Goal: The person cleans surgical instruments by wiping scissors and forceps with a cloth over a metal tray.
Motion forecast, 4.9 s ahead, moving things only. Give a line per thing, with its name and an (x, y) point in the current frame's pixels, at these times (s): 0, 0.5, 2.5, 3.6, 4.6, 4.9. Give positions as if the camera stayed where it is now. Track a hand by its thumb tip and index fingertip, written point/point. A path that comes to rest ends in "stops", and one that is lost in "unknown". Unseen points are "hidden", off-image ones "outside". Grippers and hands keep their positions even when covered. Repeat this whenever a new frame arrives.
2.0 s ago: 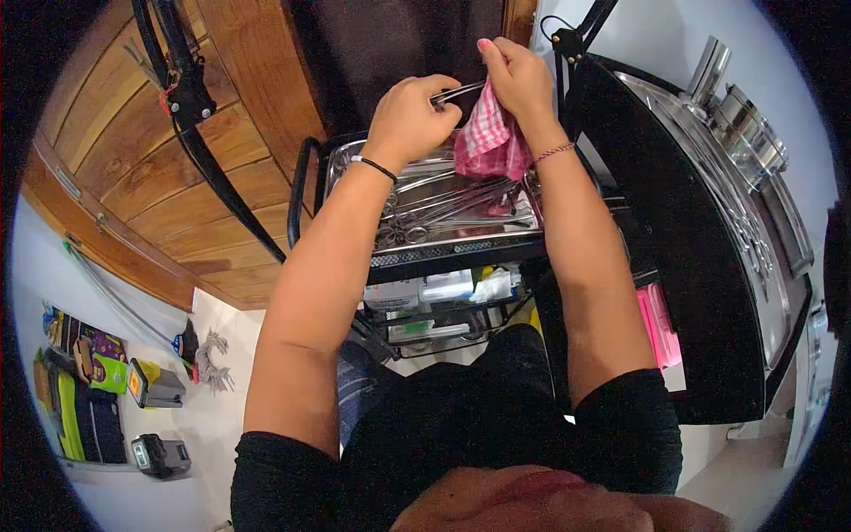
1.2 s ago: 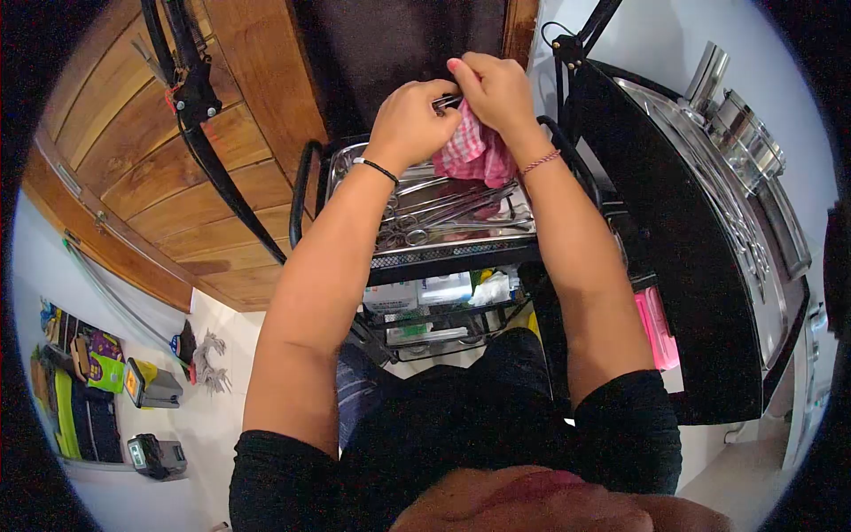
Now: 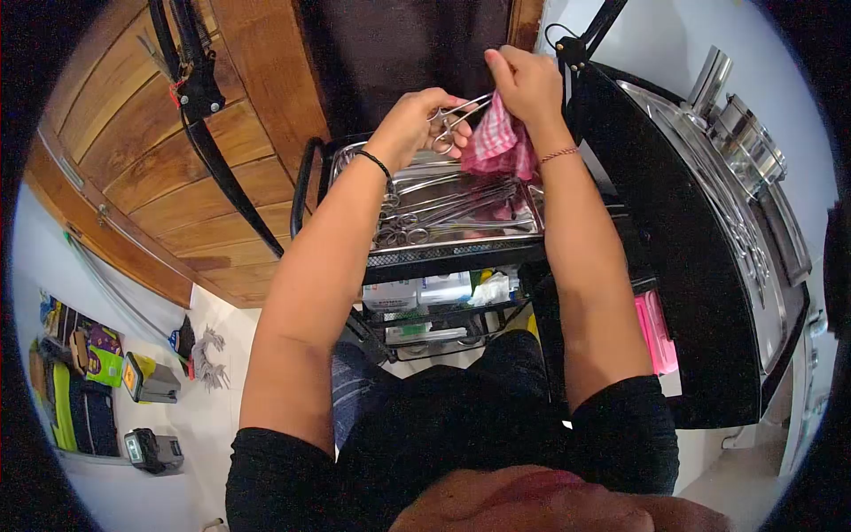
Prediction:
pink checkered cloth: (499, 142) (497, 145) (479, 151) stops
steel ring-handled forceps: (471, 106) (470, 107) (452, 119) (459, 109) stops
right hand: (483, 60)/(501, 76) (483, 61)/(501, 77) (452, 76)/(468, 87) (472, 64)/(485, 78) (455, 73)/(467, 85) (460, 68)/(473, 81)

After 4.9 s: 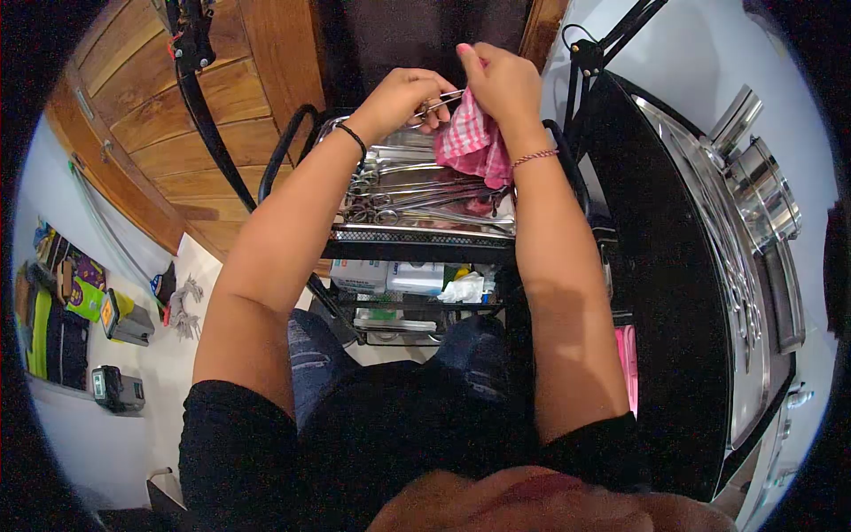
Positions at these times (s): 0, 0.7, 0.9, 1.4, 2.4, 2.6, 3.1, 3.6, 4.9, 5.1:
pink checkered cloth: (472, 141) (465, 146) (477, 141) (468, 150) (467, 146) (466, 145) (457, 152) (487, 138) (474, 142) (484, 147)
steel ring-handled forceps: (448, 97) (443, 102) (453, 99) (444, 107) (446, 97) (448, 99) (435, 101) (460, 93) (712, 162) (749, 165)
left hand: (434, 94)/(453, 99) (434, 93)/(455, 98) (435, 97)/(456, 100) (439, 97)/(458, 100) (434, 96)/(453, 99) (438, 99)/(455, 101) (421, 73)/(439, 88) (420, 76)/(432, 93) (739, 172)/(707, 176) (760, 199)/(723, 182)
right hand: (462, 53)/(476, 69) (452, 52)/(472, 66) (477, 48)/(490, 64) (444, 58)/(464, 74) (452, 55)/(470, 68) (456, 58)/(472, 71) (434, 61)/(454, 70) (507, 49)/(515, 65) (489, 67)/(498, 59) (508, 57)/(521, 43)

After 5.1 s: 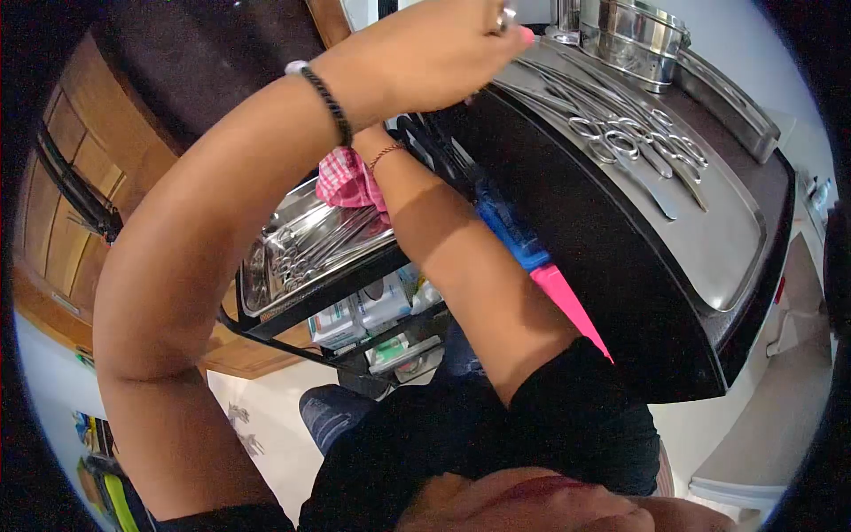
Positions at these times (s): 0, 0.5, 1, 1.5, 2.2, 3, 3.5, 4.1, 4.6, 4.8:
pink checkered cloth: (348, 180) (362, 196) (354, 192) (352, 177) (346, 170) (346, 167) (332, 133) (322, 163) (323, 168) (340, 163)
steel ring-handled forceps: (503, 23) (588, 81) (569, 119) hidden hidden hidden hidden hidden hidden hidden
long steel ring-handled forceps: hidden hidden hidden hidden hidden (302, 198) (263, 168) (260, 151) (294, 159) (298, 157)
left hand: (534, 39)/(502, 60) (578, 95)/(539, 92) (598, 110)/(559, 112) (352, 85)/(344, 94) (299, 222)/(295, 220) (286, 213)/(284, 211) (252, 185)/(253, 189) (248, 175)/(252, 180) (280, 177)/(278, 189) (293, 180)/(289, 192)
right hand: (317, 102)/(326, 81) (330, 83)/(342, 81) (305, 116)/(326, 85) (311, 122)/(327, 120) (313, 101)/(333, 104) (317, 98)/(332, 104) (341, 70)/(343, 78) (294, 110)/(310, 111) (291, 110)/(308, 107) (310, 88)/(326, 87)

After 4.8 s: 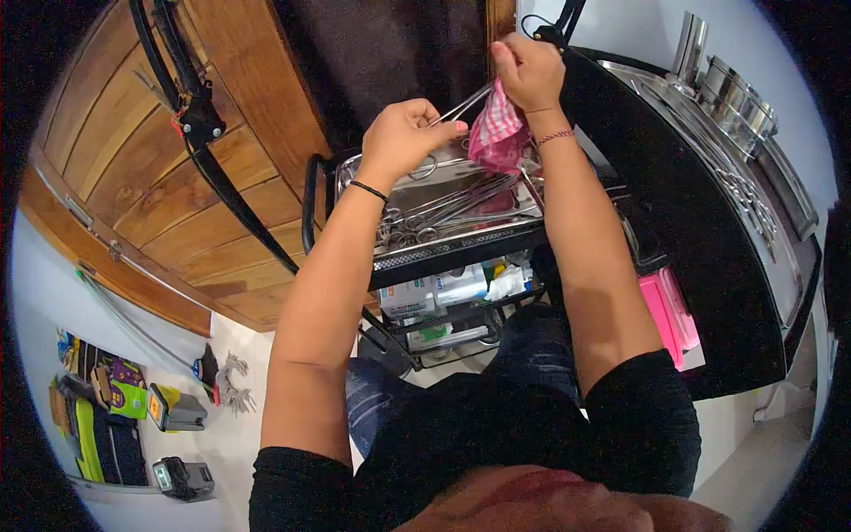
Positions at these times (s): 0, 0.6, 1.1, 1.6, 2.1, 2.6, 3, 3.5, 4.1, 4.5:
pink checkered cloth: (499, 130) (506, 135) (490, 147) (488, 136) (478, 144) (465, 163) (496, 132) (486, 140) (500, 119) (503, 119)
long steel ring-handled forceps: (461, 108) (468, 121) (453, 124) (455, 117) (447, 118) (439, 119) (460, 114) (450, 117) (458, 109) (443, 94)
left hand: (454, 128)/(438, 139) (445, 154)/(441, 162) (442, 144)/(438, 157) (443, 144)/(428, 147) (439, 141)/(425, 145) (434, 139)/(418, 143) (438, 143)/(422, 147) (438, 141)/(424, 143) (436, 142)/(422, 145) (431, 131)/(417, 137)
right hand: (497, 47)/(505, 53) (504, 44)/(512, 58) (453, 70)/(470, 77) (457, 68)/(475, 74) (445, 71)/(464, 75) (426, 88)/(440, 90) (484, 52)/(497, 62) (458, 64)/(474, 73) (532, 34)/(522, 39) (529, 32)/(526, 38)

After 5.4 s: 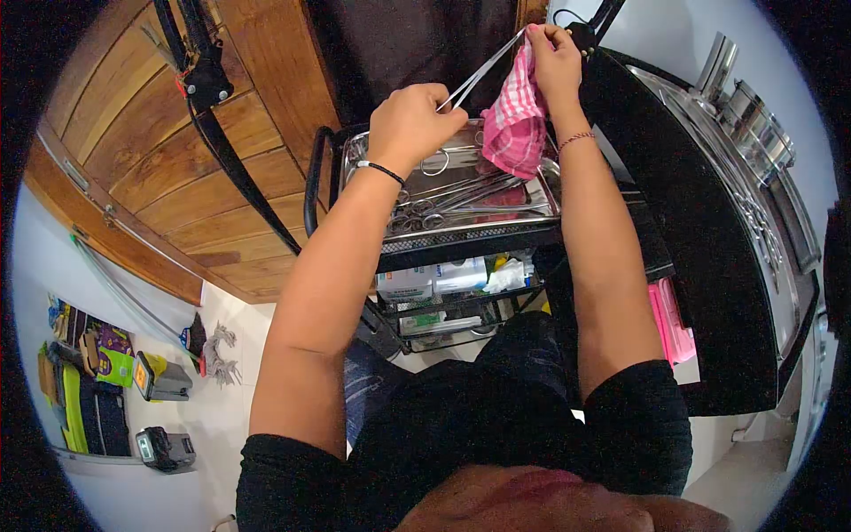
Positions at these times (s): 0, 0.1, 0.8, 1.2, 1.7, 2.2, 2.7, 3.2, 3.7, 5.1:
pink checkered cloth: (515, 117) (513, 119) (511, 117) (512, 118) (510, 116) (510, 115) (511, 115) (490, 136) (475, 154) (507, 104)
long steel ring-handled forceps: (472, 81) (468, 76) (467, 79) (469, 80) (473, 84) (474, 83) (472, 80) (453, 65) (431, 51) (469, 71)
left hand: (453, 116)/(440, 122) (452, 114)/(439, 122) (448, 115)/(434, 118) (448, 117)/(433, 123) (450, 120)/(434, 125) (450, 121)/(433, 127) (449, 119)/(434, 126) (449, 98)/(436, 107) (434, 89)/(424, 95) (457, 105)/(447, 111)
right hand: (530, 30)/(528, 33) (525, 33)/(524, 34) (521, 35)/(521, 35) (524, 35)/(524, 36) (532, 30)/(532, 33) (532, 36)/(529, 28) (524, 42)/(527, 37) (466, 80)/(466, 73) (451, 112)/(445, 102) (528, 27)/(519, 30)

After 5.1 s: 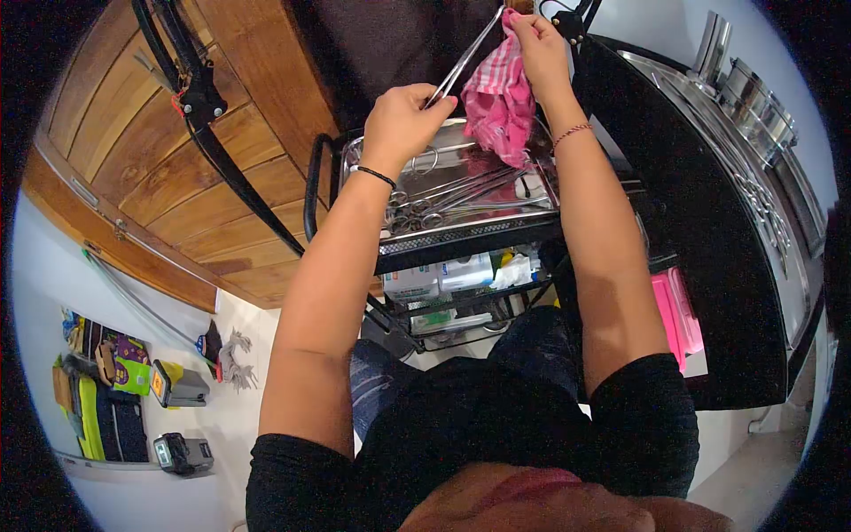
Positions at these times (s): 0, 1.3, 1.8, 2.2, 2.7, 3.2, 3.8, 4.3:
pink checkered cloth: (500, 98) (509, 99) (508, 103) (500, 104) (499, 106) (498, 114) (494, 116) (481, 119)
long steel ring-handled forceps: (457, 69) (458, 67) (457, 69) (456, 70) (457, 72) (457, 81) (454, 84) (442, 93)
left hand: (447, 103)/(440, 110) (442, 106)/(433, 111) (439, 107)/(429, 111) (430, 109)/(424, 107) (429, 111)/(425, 106) (432, 115)/(425, 114) (434, 116)/(424, 117) (433, 117)/(426, 124)
right hand: (514, 20)/(506, 24) (507, 24)/(511, 19) (507, 25)/(506, 22) (508, 27)/(503, 24) (508, 29)/(501, 30) (509, 30)/(500, 32) (501, 38)/(494, 34) (460, 44)/(451, 24)

